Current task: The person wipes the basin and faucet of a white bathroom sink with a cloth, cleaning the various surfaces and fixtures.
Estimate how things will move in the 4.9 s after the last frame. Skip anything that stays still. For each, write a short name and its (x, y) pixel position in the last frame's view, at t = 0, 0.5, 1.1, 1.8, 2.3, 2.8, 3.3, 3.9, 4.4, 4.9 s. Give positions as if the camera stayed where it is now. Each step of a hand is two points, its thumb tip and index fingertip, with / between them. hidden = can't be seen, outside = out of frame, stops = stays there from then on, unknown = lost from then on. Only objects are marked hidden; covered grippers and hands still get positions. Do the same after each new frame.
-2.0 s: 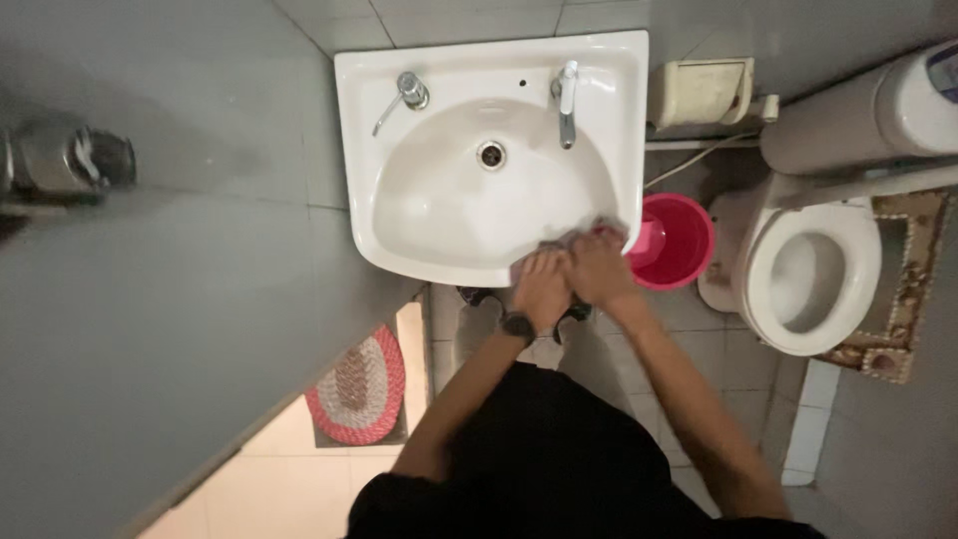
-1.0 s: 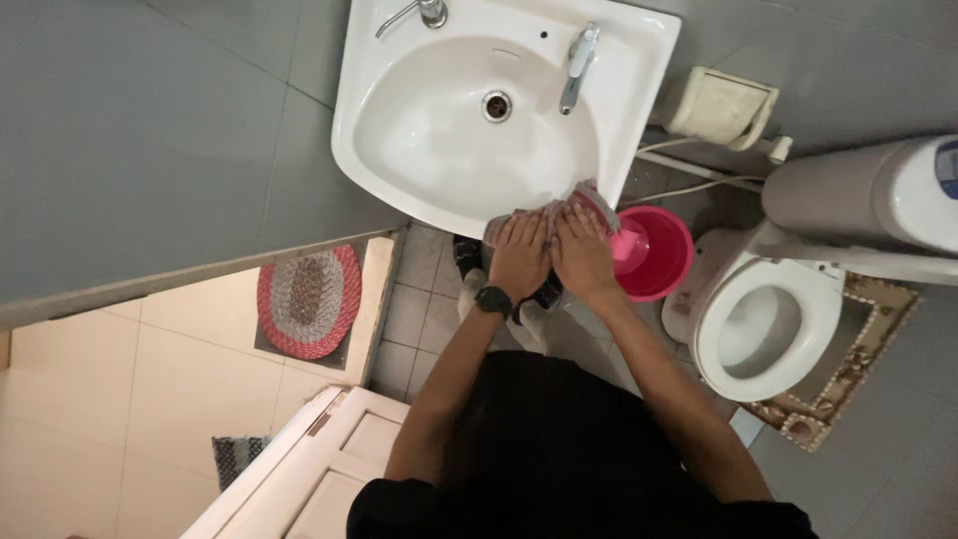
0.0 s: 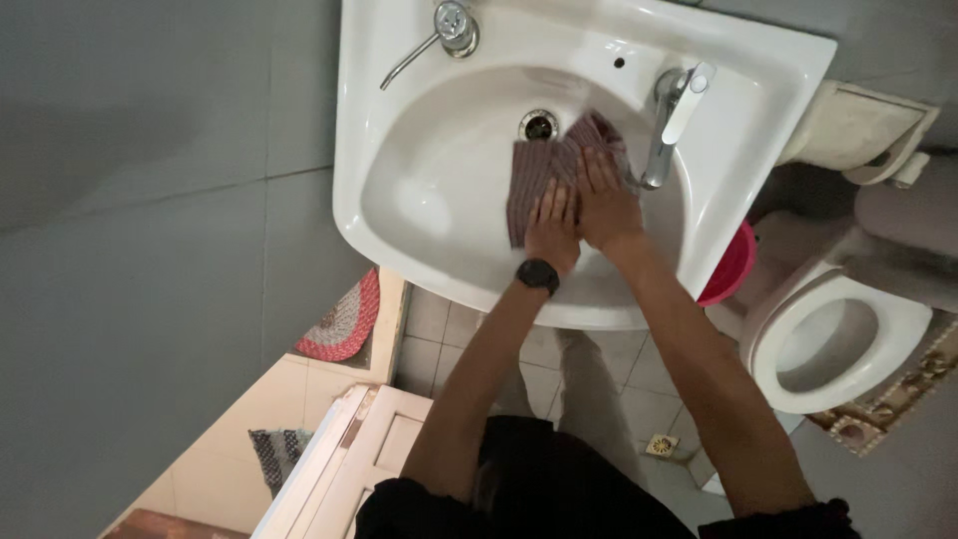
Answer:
striped gray and red cloth: (566, 165) (545, 131) (527, 143) (519, 125) (442, 209) (479, 125) (564, 151) (470, 209) (438, 109) (559, 91)
left hand: (576, 223)/(572, 185) (555, 182)/(550, 146) (530, 201)/(525, 165) (520, 176)/(525, 138) (472, 262)/(464, 251) (485, 160)/(480, 119) (575, 202)/(584, 158) (495, 256)/(487, 261) (460, 173)/(444, 123) (535, 137)/(562, 103)
right hand: (581, 209)/(583, 155) (564, 167)/(556, 129) (543, 193)/(542, 157) (512, 192)/(535, 146) (477, 256)/(463, 241) (507, 144)/(496, 123) (601, 214)/(610, 214) (507, 249)/(507, 247) (457, 148)/(458, 123) (572, 116)/(578, 99)

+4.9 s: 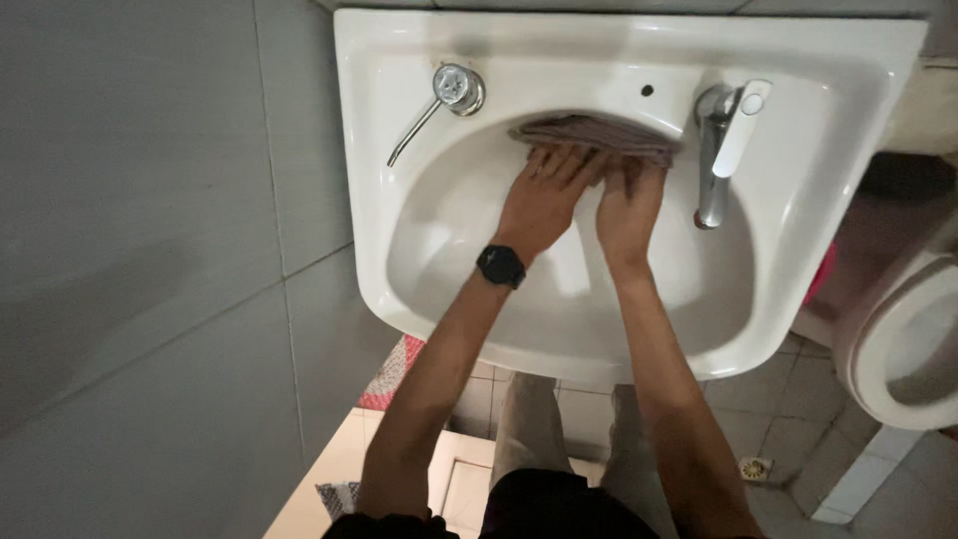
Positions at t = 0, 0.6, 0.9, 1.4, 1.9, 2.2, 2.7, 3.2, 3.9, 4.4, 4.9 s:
striped gray and red cloth: (593, 136) (574, 132) (568, 132) (570, 136) (555, 145) (557, 133) (559, 125) (559, 127) (580, 171) (565, 168) (605, 266)
left hand: (569, 186)/(597, 147) (588, 179)/(582, 146) (581, 173)/(576, 147) (575, 176)/(572, 140) (567, 160)/(550, 130) (582, 152)/(575, 119) (582, 153)/(568, 112) (573, 157)/(561, 122) (560, 145)/(561, 126) (533, 156)/(537, 138) (586, 238)/(586, 236)
right hand: (612, 162)/(616, 143) (602, 186)/(602, 154) (597, 200)/(596, 159) (604, 191)/(604, 152) (591, 196)/(589, 136) (588, 200)/(592, 128) (587, 194)/(588, 129) (573, 178)/(587, 123) (603, 142)/(602, 114) (597, 169)/(593, 138) (601, 273)/(611, 229)

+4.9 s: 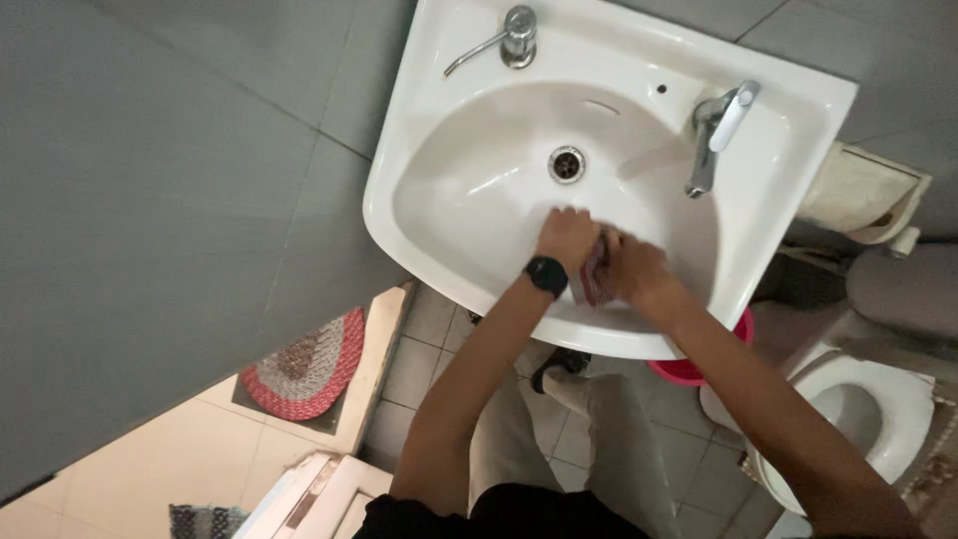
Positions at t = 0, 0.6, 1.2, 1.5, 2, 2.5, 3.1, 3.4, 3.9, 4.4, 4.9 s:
striped gray and red cloth: (597, 262) (448, 183) (539, 263) (449, 174) (622, 269) (630, 277) (616, 279) (611, 279) (611, 272) (606, 270) (615, 255)
left hand: (585, 236)/(585, 236) (476, 215)/(473, 180) (486, 212)/(490, 194) (484, 198)/(484, 170) (551, 261)/(562, 226) outside outside outside outside outside outside
right hand: (595, 262)/(609, 229) (470, 222)/(467, 181) (551, 291)/(562, 255) (450, 247)/(450, 245) (604, 308)/(620, 310) (640, 311)/(637, 311) (618, 303)/(610, 287) (617, 299)/(613, 289) (617, 297)/(614, 277) (609, 301)/(610, 282) (610, 293)/(624, 268)

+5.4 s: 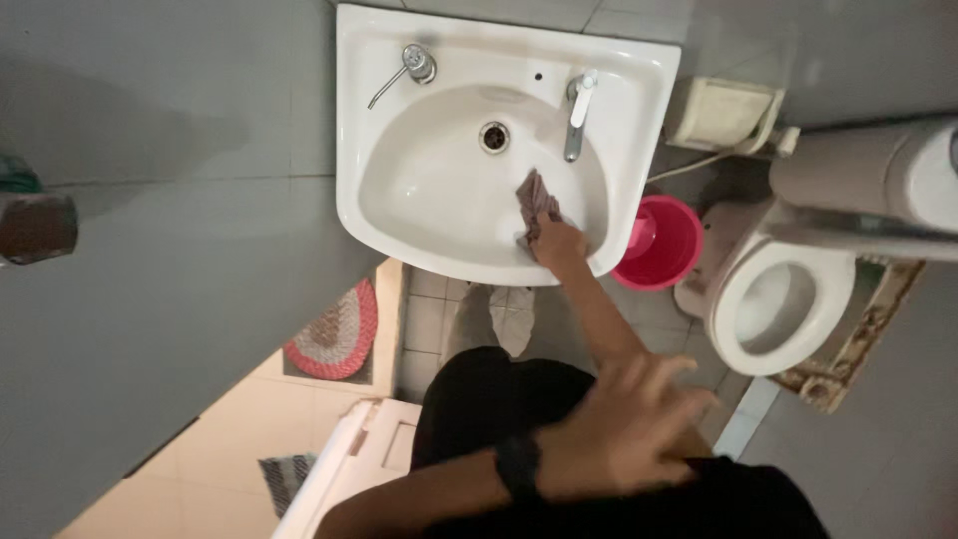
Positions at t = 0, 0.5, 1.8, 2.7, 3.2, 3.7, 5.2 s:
striped gray and red cloth: (537, 208) (547, 174) (419, 232) (480, 250) (525, 273) (417, 272) (506, 258)
left hand: (680, 477)/(697, 403) (465, 233)/(468, 220) (409, 242)/(415, 224) (471, 236)/(466, 237) (506, 285)/(515, 259) (428, 292)/(417, 280) (489, 283)/(485, 258)
right hand: (532, 242)/(543, 223) (532, 206)/(547, 167) (375, 367)/(377, 348) (433, 486)/(413, 466) (534, 282)/(528, 257) (445, 300)/(437, 281) (509, 293)/(539, 273)

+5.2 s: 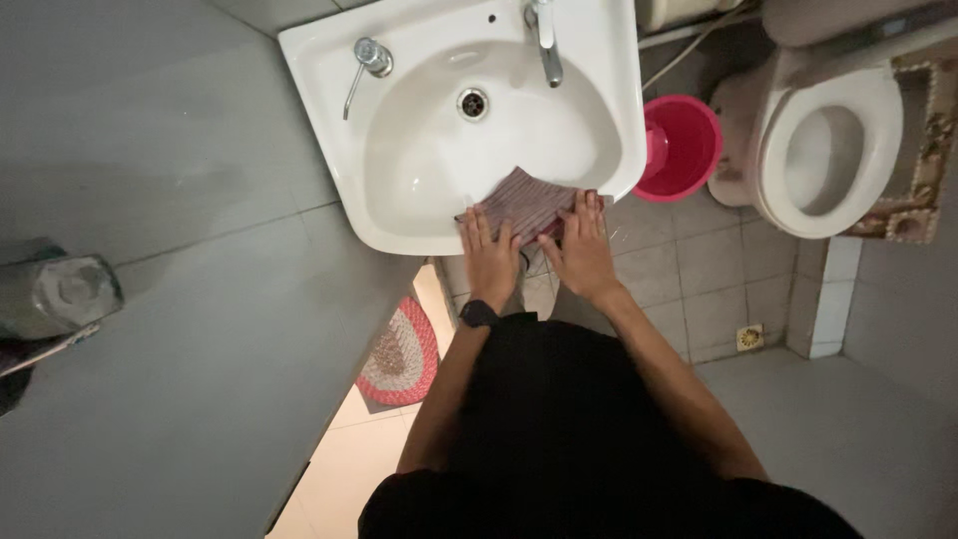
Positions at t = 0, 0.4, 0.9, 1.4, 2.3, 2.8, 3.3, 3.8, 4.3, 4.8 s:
striped gray and red cloth: (527, 207) (619, 169) (644, 154) (719, 174) (564, 194) (551, 212) (559, 216) (551, 203) (584, 188) (657, 102)
left hand: (518, 237)/(506, 214) (602, 234)/(611, 194) (620, 181)/(604, 164) (690, 177)/(634, 152) (527, 158)/(506, 127) (521, 219)/(488, 145) (506, 195)/(498, 199) (489, 192)/(502, 171) (553, 177)/(514, 130) (585, 131)/(599, 120)
right hand: (541, 238)/(563, 210) (631, 175)/(669, 143) (673, 152)/(676, 131) (743, 158)/(704, 124) (607, 200)/(605, 149) (589, 224)/(599, 141) (615, 185)/(629, 174) (617, 184)/(606, 166) (639, 164)/(622, 157) (729, 73)/(737, 67)

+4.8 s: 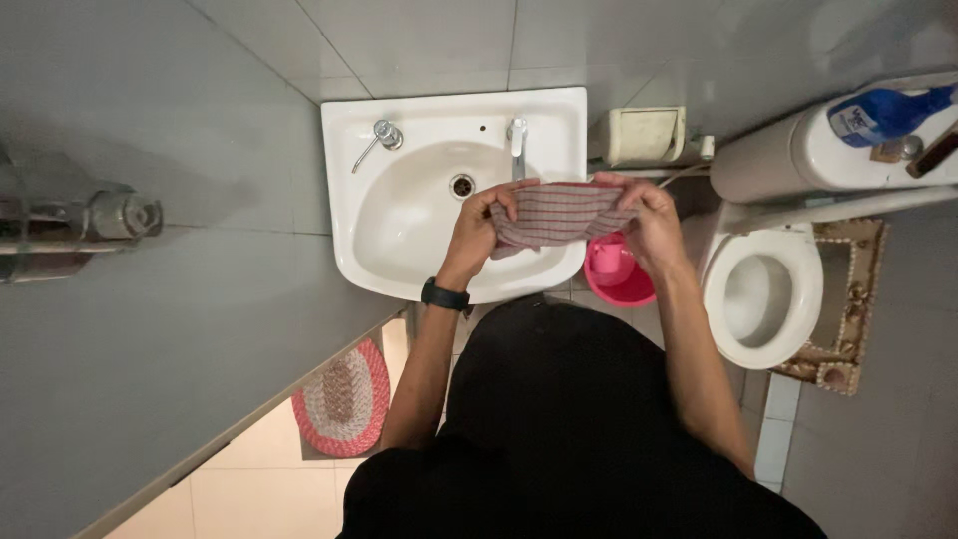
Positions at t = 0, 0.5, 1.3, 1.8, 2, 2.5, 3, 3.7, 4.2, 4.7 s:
striped gray and red cloth: (558, 214) (565, 202) (557, 108) (543, 122) (539, 152) (561, 126) (571, 99) (538, 157) (537, 173) (492, 133)
left hand: (503, 227)/(508, 221) (482, 158)/(504, 147) (524, 164)/(497, 127) (518, 179)/(501, 129) (519, 176)/(501, 127) (513, 180)/(501, 129) (518, 183)/(505, 130) (517, 185)/(500, 129) (517, 184)/(499, 125) (528, 183)/(513, 151)
right hand: (618, 202)/(620, 199) (578, 218)/(572, 199) (558, 154)/(561, 106) (532, 158)/(541, 110) (544, 193)/(533, 152) (563, 157)/(564, 128) (566, 127)/(571, 89) (532, 135)/(523, 149) (534, 144)/(530, 164) (508, 141)/(500, 123)

